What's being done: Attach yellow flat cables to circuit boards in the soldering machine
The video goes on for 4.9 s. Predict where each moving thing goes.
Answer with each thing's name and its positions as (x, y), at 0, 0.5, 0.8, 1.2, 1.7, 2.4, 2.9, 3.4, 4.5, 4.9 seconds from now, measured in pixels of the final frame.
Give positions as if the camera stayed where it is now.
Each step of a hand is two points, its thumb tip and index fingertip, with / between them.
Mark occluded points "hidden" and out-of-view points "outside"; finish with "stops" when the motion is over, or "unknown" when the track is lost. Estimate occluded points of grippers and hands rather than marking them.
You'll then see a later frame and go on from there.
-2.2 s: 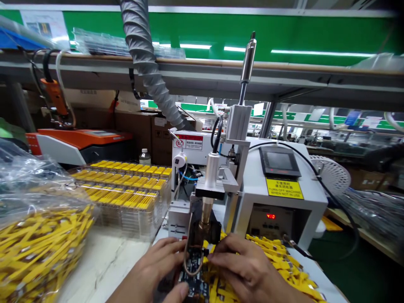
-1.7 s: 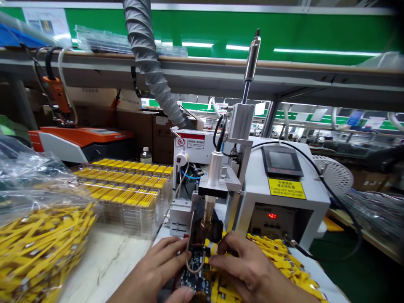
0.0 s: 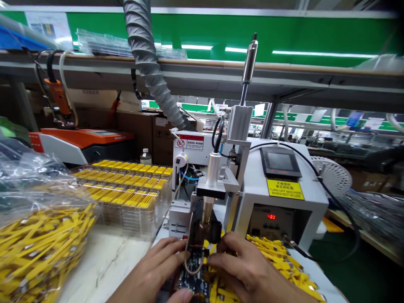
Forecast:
black circuit board panel: (195, 276) (195, 275) (194, 275) (194, 274) (195, 274) (197, 266) (197, 265) (197, 264) stops
right hand: (223, 265)/(207, 266) (265, 235)/(259, 243) (263, 236)/(257, 241) (262, 238)/(256, 243) (250, 248)/(241, 250) (221, 265)/(207, 268) (221, 267)/(206, 268) (222, 268)/(205, 264) (223, 267)/(205, 265) (216, 274)/(205, 267)

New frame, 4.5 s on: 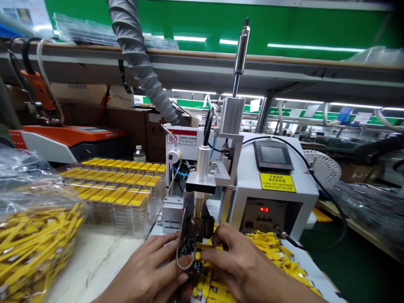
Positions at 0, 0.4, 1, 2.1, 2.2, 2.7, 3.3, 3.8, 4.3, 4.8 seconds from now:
left hand: (180, 267)/(195, 262) (180, 266)/(196, 258) (181, 267)/(201, 255) (182, 269)/(202, 258) (182, 269)/(202, 259) (181, 270)/(199, 257) (181, 269)/(192, 242) stops
right hand: (216, 261)/(197, 260) (208, 269)/(198, 262) (217, 260)/(199, 261) (214, 261)/(199, 262) (214, 261)/(199, 263) (214, 259)/(201, 261) (214, 261)/(200, 262) (214, 261)/(204, 264) (212, 263)/(203, 266) (212, 264)/(203, 264)

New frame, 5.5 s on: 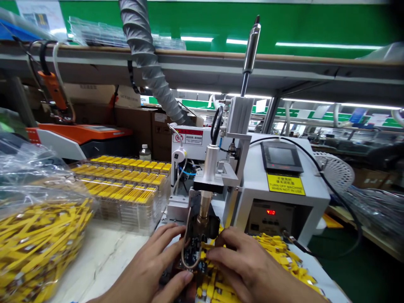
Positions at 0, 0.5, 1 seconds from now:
black circuit board panel: (193, 257) (194, 256) (192, 271)
left hand: (182, 270)/(196, 241) (180, 264)/(196, 240) (190, 295)/(195, 237)
right hand: (221, 260)/(206, 260) (216, 257)/(206, 262) (220, 277)/(214, 286)

